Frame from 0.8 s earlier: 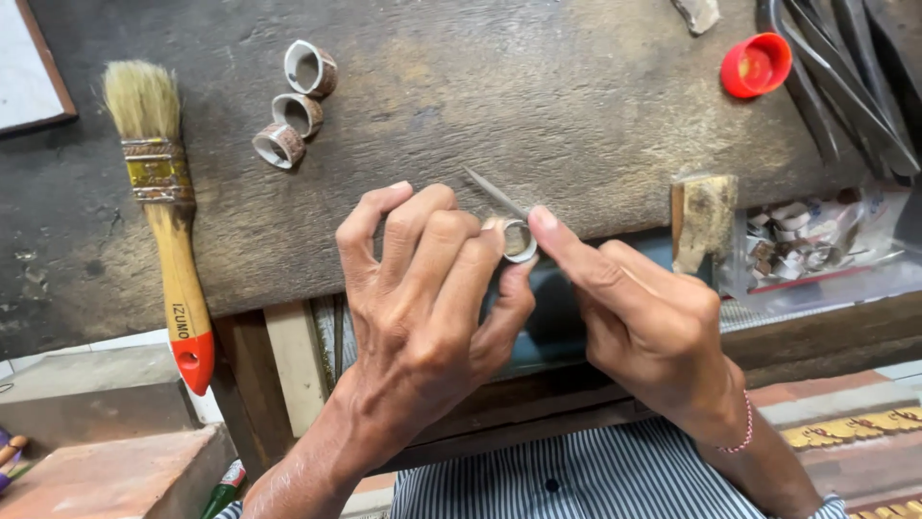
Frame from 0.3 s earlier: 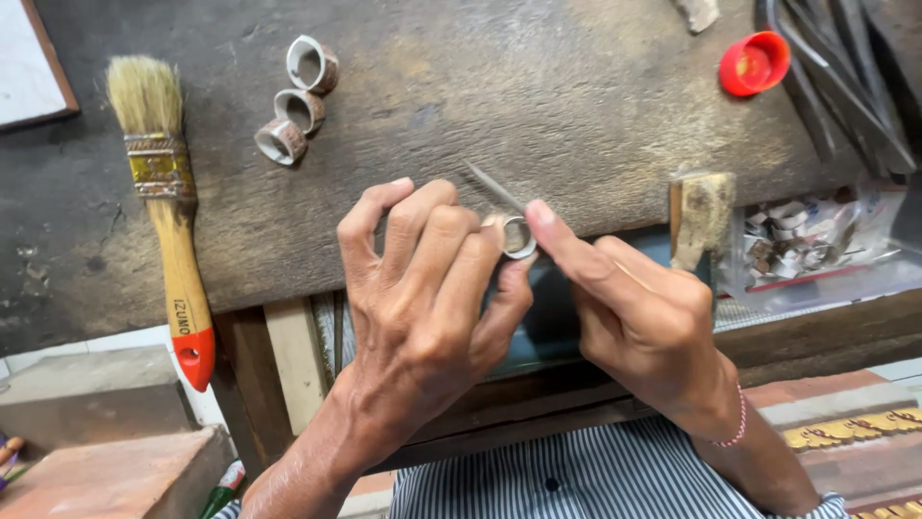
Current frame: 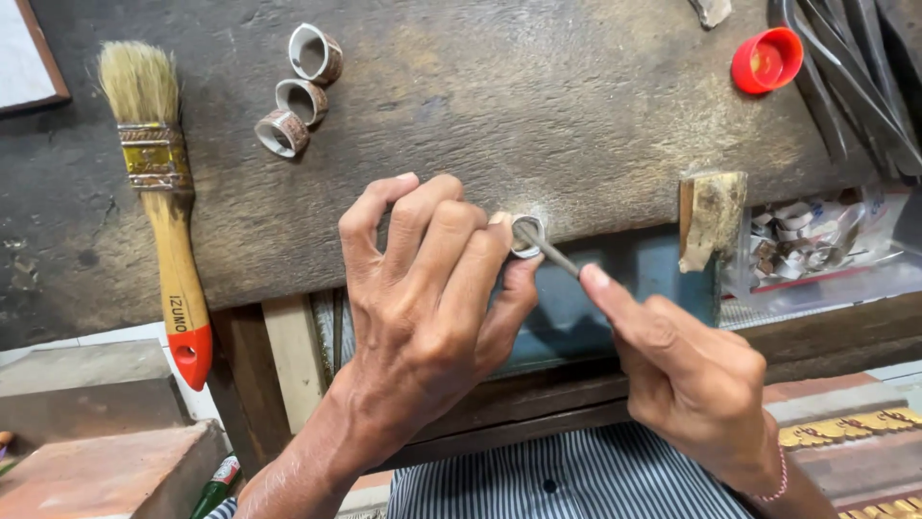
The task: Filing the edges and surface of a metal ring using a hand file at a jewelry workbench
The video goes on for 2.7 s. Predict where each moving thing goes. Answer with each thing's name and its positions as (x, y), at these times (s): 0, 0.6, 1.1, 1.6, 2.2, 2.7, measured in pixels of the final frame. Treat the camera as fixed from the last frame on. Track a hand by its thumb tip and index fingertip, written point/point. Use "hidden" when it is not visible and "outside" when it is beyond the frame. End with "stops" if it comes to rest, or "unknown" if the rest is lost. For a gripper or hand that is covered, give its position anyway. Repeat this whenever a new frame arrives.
small metal hand file: (556, 257) (546, 230) (544, 214) (560, 233) (534, 185) (503, 198)
left hand: (522, 236)/(507, 243) (522, 236)/(509, 242) (541, 246)/(501, 221) (528, 246)/(507, 225) (521, 242)/(509, 232) (517, 240)/(515, 249)
right hand: (621, 309)/(591, 272) (611, 287)/(584, 247) (613, 279)/(586, 240) (616, 294)/(597, 249) (601, 256)/(569, 211) (602, 248)/(556, 207)

